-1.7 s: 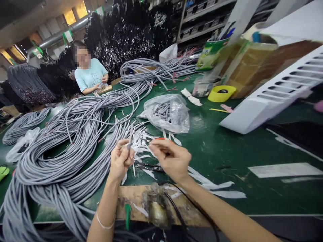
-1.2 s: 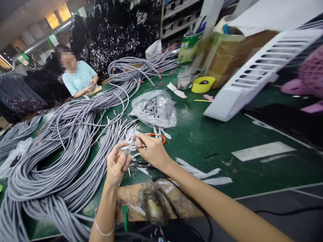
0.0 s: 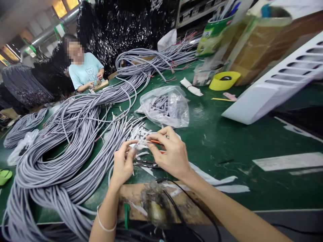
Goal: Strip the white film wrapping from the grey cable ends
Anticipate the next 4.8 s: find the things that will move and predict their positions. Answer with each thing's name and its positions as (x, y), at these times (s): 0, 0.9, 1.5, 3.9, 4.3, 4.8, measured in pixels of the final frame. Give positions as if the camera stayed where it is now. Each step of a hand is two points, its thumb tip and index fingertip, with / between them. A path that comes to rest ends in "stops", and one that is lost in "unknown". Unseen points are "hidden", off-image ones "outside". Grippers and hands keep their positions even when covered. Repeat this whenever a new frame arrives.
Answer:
grey cable with film-wrapped end: (132, 146) (140, 155) (130, 153) (132, 159) (128, 156) (128, 153)
thin dark metal pick: hidden (157, 142) (151, 153) (151, 156) (151, 153) (150, 148)
left hand: (134, 147)/(136, 143) (145, 158)/(142, 155) (136, 148)/(137, 151) (139, 157)/(142, 155) (141, 156)/(138, 161) (141, 152)/(140, 153)
right hand: (147, 141)/(145, 142) (139, 144)/(139, 147) (142, 148)/(140, 151) (136, 156)/(140, 154) (134, 151)/(138, 153) (139, 147)/(141, 149)

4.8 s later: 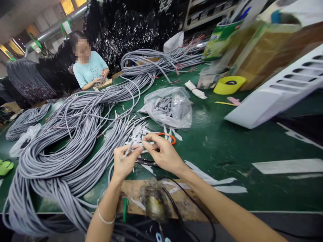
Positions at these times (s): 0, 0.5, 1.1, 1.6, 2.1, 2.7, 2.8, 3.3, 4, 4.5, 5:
grey cable with film-wrapped end: (131, 149) (132, 150) (127, 147) (129, 148) (126, 146) (121, 149) (126, 149) (123, 146) (129, 147) (132, 145) (103, 145)
thin dark metal pick: (153, 145) hidden hidden (150, 150) (147, 147) (150, 153) (149, 154) (161, 137) (157, 138) (152, 148) (175, 141)
left hand: (143, 148)/(142, 150) (146, 154)/(144, 151) (136, 145)/(136, 151) (139, 148)/(138, 155) (137, 144)/(137, 147) (134, 143)/(135, 146) (138, 146)/(139, 148) (138, 146)/(130, 136) (135, 153)/(127, 141) (141, 152)/(134, 142) (119, 139)/(118, 141)
right hand: (142, 143)/(144, 146) (144, 142)/(147, 147) (142, 142)/(144, 148) (138, 148)/(138, 152) (138, 145)/(136, 143) (140, 143)/(134, 141) (141, 144)/(134, 144) (154, 132)/(151, 133) (152, 134)/(148, 135) (137, 144)/(137, 149) (151, 134)/(152, 139)

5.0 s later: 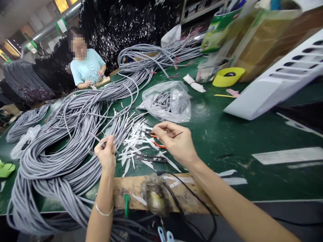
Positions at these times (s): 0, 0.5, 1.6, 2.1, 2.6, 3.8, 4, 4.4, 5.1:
grey cable with film-wrapped end: (102, 143) (113, 144) (126, 147) (117, 150) (129, 149) (129, 147) (129, 147) (136, 150) (135, 142)
thin dark metal pick: (175, 136) (151, 144) (152, 147) hidden hidden (152, 147) (152, 146) (153, 140) (151, 147)
left hand: (118, 136)/(117, 139) (125, 139)/(127, 141) (136, 142)/(135, 143) (130, 139)/(129, 143) (138, 144)/(138, 147) (136, 142)/(138, 147) (136, 142)/(137, 148) (148, 149)/(146, 156) (143, 150)/(135, 135)
right hand: (150, 130)/(151, 135) (139, 144)/(136, 147) (138, 147)/(136, 151) (145, 139)/(142, 144) (142, 142)/(143, 146) (141, 146)/(138, 150) (142, 145)/(140, 149) (151, 137)/(147, 139) (143, 141)/(138, 145)

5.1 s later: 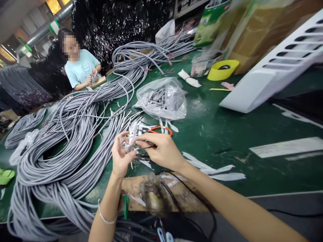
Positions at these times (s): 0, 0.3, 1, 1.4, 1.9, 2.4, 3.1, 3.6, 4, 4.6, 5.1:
grey cable with film-wrapped end: (129, 143) (125, 145) (129, 144) (130, 146) (125, 150) (113, 149) (126, 147) (129, 152) (119, 155) (120, 154) (123, 155)
thin dark metal pick: (146, 147) (153, 133) (149, 144) (149, 144) hidden hidden (144, 137) (146, 140) (147, 138) hidden hidden
left hand: (138, 151)/(129, 136) (130, 147)/(128, 144) (134, 148)/(130, 140) (133, 147)/(135, 146) (132, 146)/(122, 154) (118, 146)/(120, 144) (134, 147)/(140, 149) (134, 150)/(141, 150) (124, 146)/(127, 144) (125, 147)/(129, 144) (128, 148)/(132, 145)
right hand: (137, 142)/(132, 146) (152, 129)/(147, 131) (135, 143)/(135, 146) (136, 140)/(137, 145) (149, 128)/(148, 127) (154, 130)/(149, 132) (132, 135)/(140, 143) (134, 140)/(149, 148) (135, 141)/(138, 143) (140, 140)/(138, 142) (144, 140)/(139, 143)

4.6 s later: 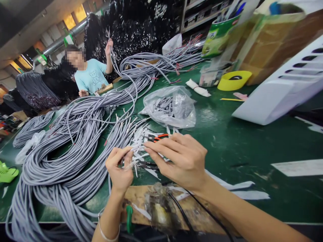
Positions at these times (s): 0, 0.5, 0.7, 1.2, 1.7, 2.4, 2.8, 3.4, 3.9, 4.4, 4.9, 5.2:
grey cable with film-wrapped end: (126, 159) (128, 160) (128, 160) (129, 163) (126, 161) (133, 161) (127, 160) (128, 160) (127, 160) (129, 160) stops
left hand: (131, 151)/(135, 149) (134, 153)/(138, 151) (136, 153)/(140, 154) (137, 155)/(142, 155) (134, 153)/(140, 160) (139, 154)/(144, 158) (134, 152)/(140, 160) (135, 153)/(142, 160) (135, 153)/(142, 158) (137, 155)/(142, 163) (135, 155)/(139, 165) (136, 158)/(140, 163)
right hand: (147, 145)/(145, 147) (151, 145)/(146, 148) (147, 147)/(146, 151) (147, 141)/(149, 149) (146, 146)/(146, 148) (143, 160)/(148, 169) (147, 146)/(148, 149) (147, 146)/(150, 150) (146, 148)/(146, 149) (150, 152)/(144, 157) (143, 157)/(142, 157) (142, 155)/(143, 161)

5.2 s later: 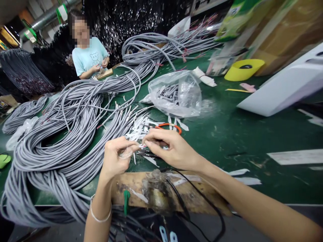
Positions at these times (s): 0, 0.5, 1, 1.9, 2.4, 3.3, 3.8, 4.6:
grey cable with film-wrapped end: (130, 149) (132, 148) (130, 143) (132, 144) (128, 143) (132, 145) (145, 155) (145, 140)
black smartphone: (312, 109) (312, 109) (312, 109) (312, 109) (312, 109) (312, 109) (312, 109) outside
left hand: (138, 144)/(141, 149) (136, 141)/(141, 140) (135, 137)/(142, 146) (135, 138)/(140, 143) (132, 137)/(136, 135) (138, 139)/(143, 142) (149, 147)/(154, 150) (153, 145)/(149, 139)
right hand: (145, 141)/(145, 148) (137, 147)/(140, 151) (145, 136)/(140, 138) (147, 142)/(148, 146) (139, 140)/(143, 155) (167, 114)/(164, 128) (147, 141)/(154, 149) outside

